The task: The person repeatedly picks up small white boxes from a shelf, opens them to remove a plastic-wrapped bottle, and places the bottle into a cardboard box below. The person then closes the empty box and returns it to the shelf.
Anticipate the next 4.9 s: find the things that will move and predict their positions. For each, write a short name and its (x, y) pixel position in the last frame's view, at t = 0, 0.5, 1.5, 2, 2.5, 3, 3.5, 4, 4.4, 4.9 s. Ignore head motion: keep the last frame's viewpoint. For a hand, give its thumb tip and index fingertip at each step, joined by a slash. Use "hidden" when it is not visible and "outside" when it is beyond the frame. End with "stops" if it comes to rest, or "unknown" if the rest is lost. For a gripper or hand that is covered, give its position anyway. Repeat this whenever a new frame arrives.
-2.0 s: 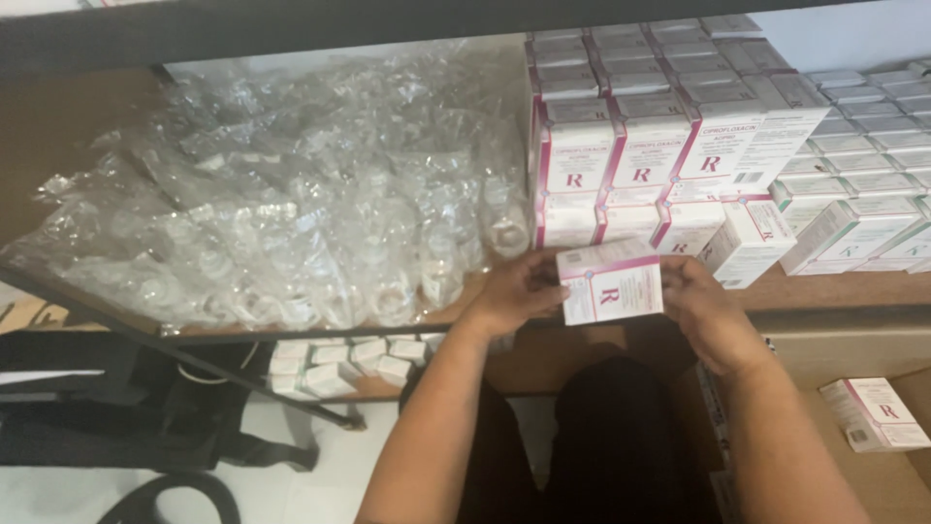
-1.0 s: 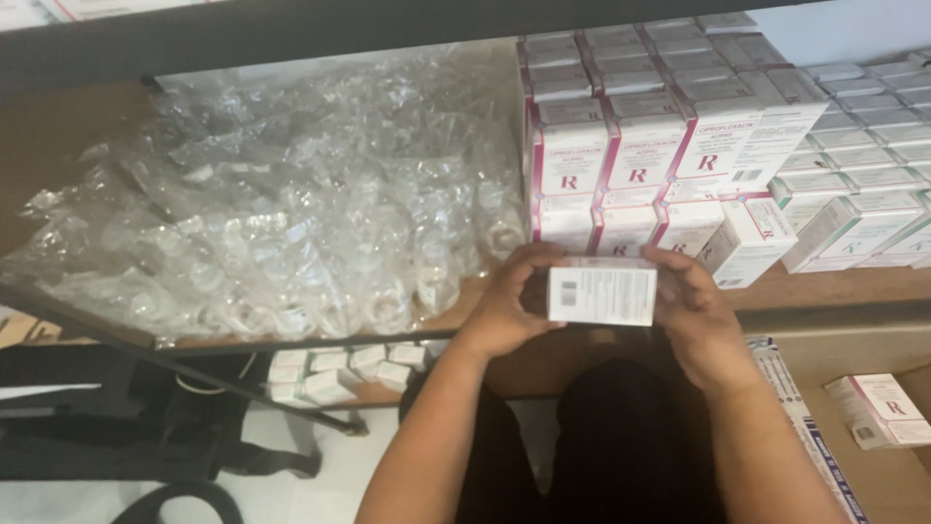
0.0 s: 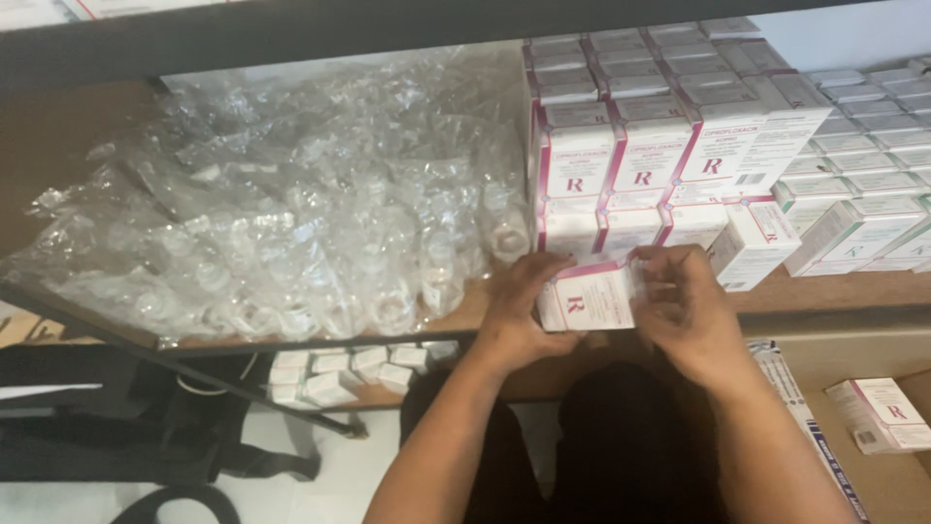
white and pink medicine box: (589, 295) (588, 294) (591, 295) (589, 286) (596, 282) (589, 298) (592, 297) (585, 284) (577, 280) (573, 280)
clear labelled medicine bottle: hidden hidden hidden hidden hidden hidden hidden (661, 271) (639, 262) (632, 259)
left hand: (580, 334)/(570, 264) (576, 333)/(571, 260) (589, 333)/(576, 265) (588, 327)/(572, 256) (591, 322)/(565, 253) (584, 345)/(577, 264) (582, 341)/(577, 261) (585, 324)/(565, 253) (583, 318)/(556, 250) (580, 320)/(557, 252)
right hand: (636, 308)/(654, 268) (632, 312)/(647, 276) (633, 308)/(646, 253) (657, 293)/(633, 275) (647, 331)/(642, 318) (619, 299)/(638, 255) (614, 306)/(617, 273) (695, 260)/(703, 234) (670, 248)/(686, 216) (622, 277)/(680, 210)

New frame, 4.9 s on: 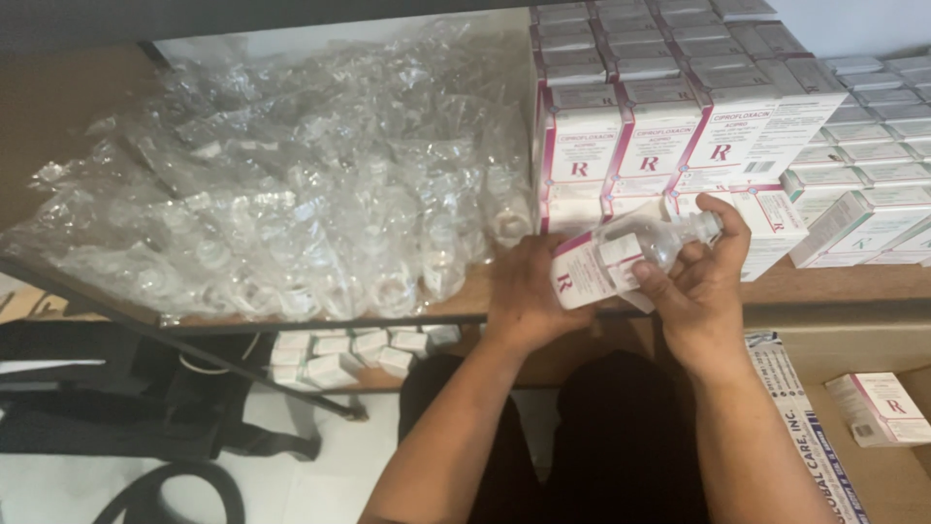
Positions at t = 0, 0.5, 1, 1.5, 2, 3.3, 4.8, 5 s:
clear labelled medicine bottle: (650, 249) (650, 251) (698, 235) (708, 231) (643, 265) hidden hidden hidden
left hand: (592, 311)/(570, 240) (591, 314)/(567, 245) (595, 304)/(564, 240) (594, 303)/(564, 246) (605, 328)/(576, 248) (602, 313)/(559, 253) (590, 292)/(572, 231) (593, 289)/(581, 234)
right hand: (638, 268)/(702, 198) (684, 248)/(705, 202) (731, 243)/(723, 205) (728, 240)/(742, 201) (634, 297)/(658, 202) (614, 307)/(587, 285) (616, 253)/(604, 243) (619, 257)/(601, 245)

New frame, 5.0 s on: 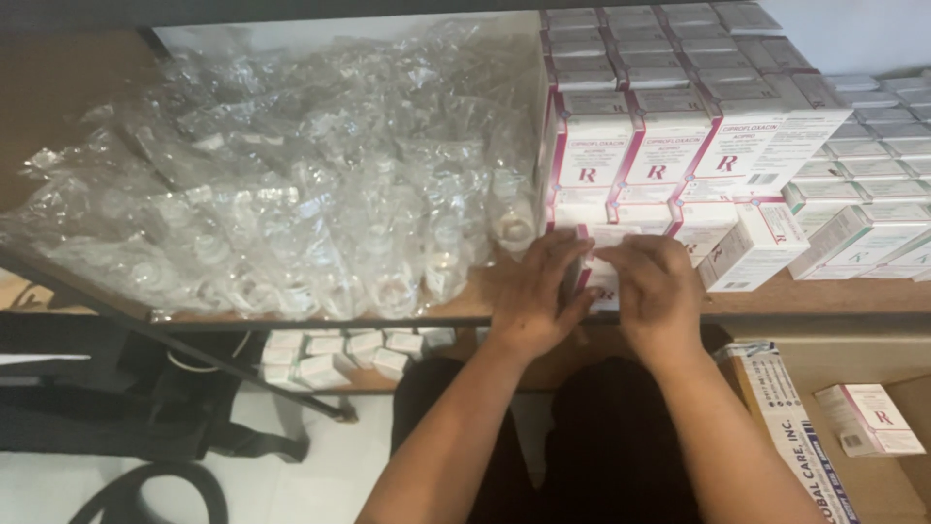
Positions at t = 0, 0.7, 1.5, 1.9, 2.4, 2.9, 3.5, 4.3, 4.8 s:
white and pink medicine box: (602, 265) (607, 257) (741, 230) (829, 186) (823, 184) (809, 183) (818, 186) stops
left hand: (595, 297)/(585, 242) (588, 292)/(587, 253) (641, 269)/(630, 225) (671, 305)/(673, 289) (670, 298)/(671, 281) (672, 303)/(662, 291) (674, 293)/(648, 296) (680, 297)/(672, 271) (679, 291)/(674, 263)
right hand: (622, 265)/(605, 253) (618, 288)/(602, 268) (712, 260)/(810, 194) (762, 217)/(907, 168) (754, 217)/(885, 184) (736, 220)/(857, 206) (711, 285)/(721, 292) stops

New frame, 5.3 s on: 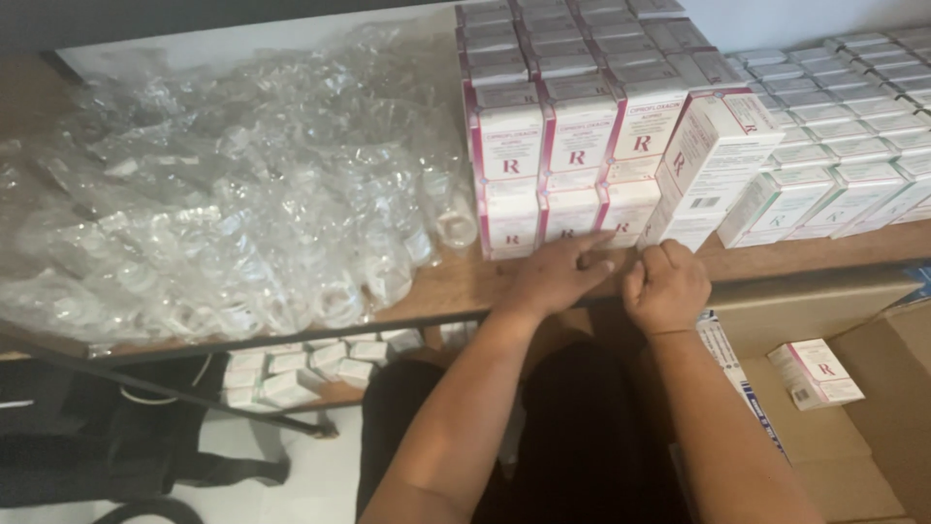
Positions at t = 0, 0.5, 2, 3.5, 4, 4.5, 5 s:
white and pink medicine box: (815, 374) (815, 374) (815, 374) (815, 374) (815, 374) (816, 377) (887, 359)
left hand: (615, 267)/(615, 245) (579, 254)/(574, 237) (686, 249)/(691, 162) (791, 306)/(795, 290) (887, 421)/(875, 399) (769, 413)/(776, 367) (859, 385)/(868, 342)
right hand: (636, 262)/(645, 265) (635, 262)/(645, 265) (621, 244)/(653, 203) (726, 303)/(740, 290) (827, 435)/(853, 416) (793, 398)/(842, 396) (881, 375)/(896, 340)

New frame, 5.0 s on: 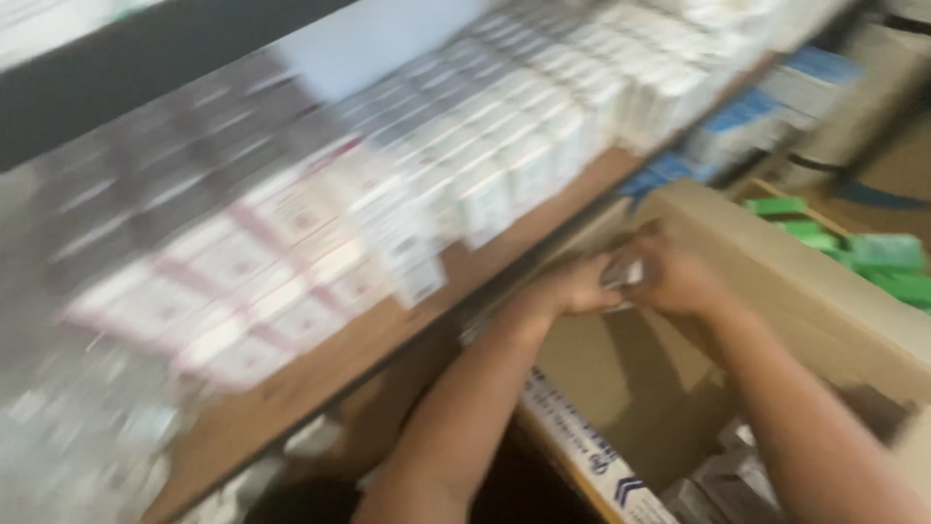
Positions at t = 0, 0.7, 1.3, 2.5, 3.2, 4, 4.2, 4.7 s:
white and pink medicine box: (626, 277) (264, 392) (294, 412) (268, 403) (259, 403) (241, 428) (248, 419) (227, 416)
left hand: (623, 305)/(620, 261) (305, 427)/(234, 360) (302, 439)/(235, 387) (290, 448)/(250, 362) (289, 434)/(204, 390) (283, 469)/(198, 376) (292, 459)/(218, 385) (266, 431)/(176, 420)
right hand: (627, 292)/(622, 260) (249, 407)/(215, 377) (319, 427)/(300, 366) (280, 436)/(206, 353) (245, 453)/(241, 358) (283, 433)/(206, 459) (291, 415)/(220, 415) (231, 449)/(203, 379)

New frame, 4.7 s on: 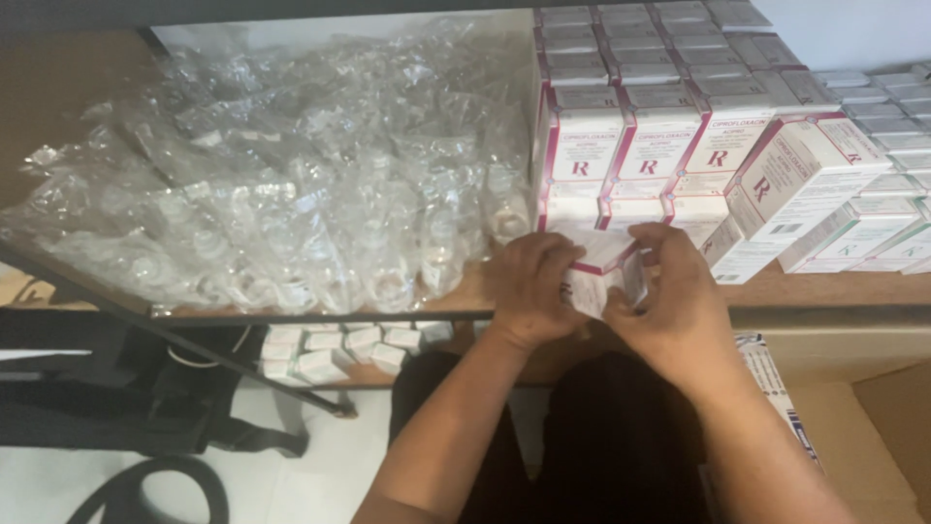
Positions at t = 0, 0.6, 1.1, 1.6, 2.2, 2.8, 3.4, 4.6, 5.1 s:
clear medicine bottle with folded leaflet: hidden hidden hidden hidden (635, 277) (696, 250) (690, 249) (687, 270) (667, 249)
right hand: (613, 295)/(641, 233) (687, 259)/(683, 227) (645, 292)/(642, 287) (622, 294)/(636, 265) (633, 304)/(633, 258) (735, 268)/(735, 225) (730, 271)/(731, 226) (742, 266)/(717, 251) (701, 280)/(713, 248)

